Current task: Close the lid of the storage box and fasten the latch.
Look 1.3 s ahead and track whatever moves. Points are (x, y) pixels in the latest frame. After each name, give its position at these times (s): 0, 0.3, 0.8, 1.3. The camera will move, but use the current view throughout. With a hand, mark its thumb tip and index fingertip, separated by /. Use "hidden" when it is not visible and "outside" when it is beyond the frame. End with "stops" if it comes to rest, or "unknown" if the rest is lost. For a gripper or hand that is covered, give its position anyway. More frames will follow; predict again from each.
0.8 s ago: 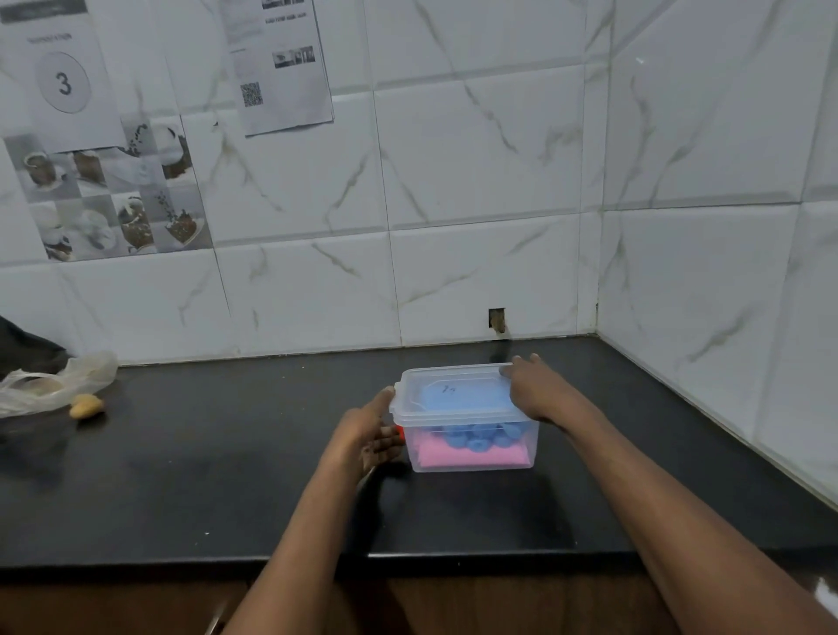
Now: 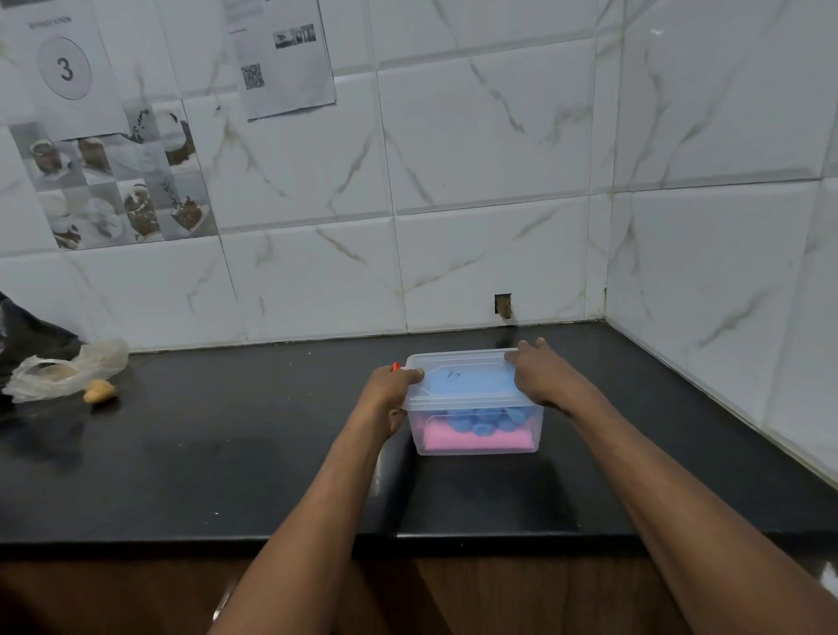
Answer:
clear plastic storage box with lid and orange latches: (473, 402) (473, 400) (476, 403) (465, 365)
left hand: (423, 381)/(425, 379) (415, 377)/(428, 376) (465, 431)/(441, 371) (435, 384)/(441, 353)
right hand: (530, 362)/(517, 357) (531, 362)/(516, 356) (501, 414)/(510, 377) (495, 370)/(492, 346)

